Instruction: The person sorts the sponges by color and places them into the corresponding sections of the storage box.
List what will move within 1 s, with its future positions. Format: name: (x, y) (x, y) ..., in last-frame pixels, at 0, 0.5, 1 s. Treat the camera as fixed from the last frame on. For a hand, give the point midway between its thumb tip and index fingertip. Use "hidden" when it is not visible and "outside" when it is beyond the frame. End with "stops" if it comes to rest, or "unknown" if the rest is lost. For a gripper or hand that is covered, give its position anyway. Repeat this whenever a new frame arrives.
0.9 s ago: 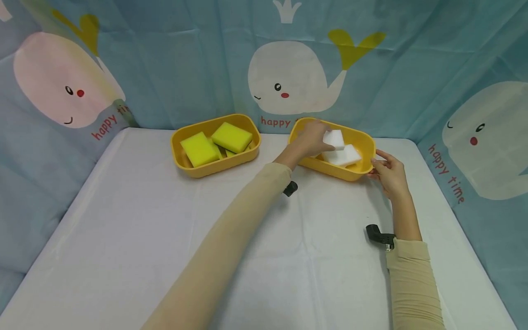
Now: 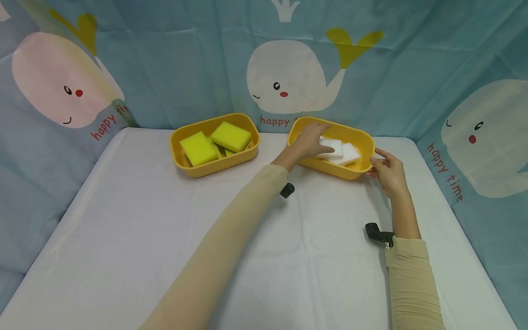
left hand: (329, 138) (321, 139) (307, 140)

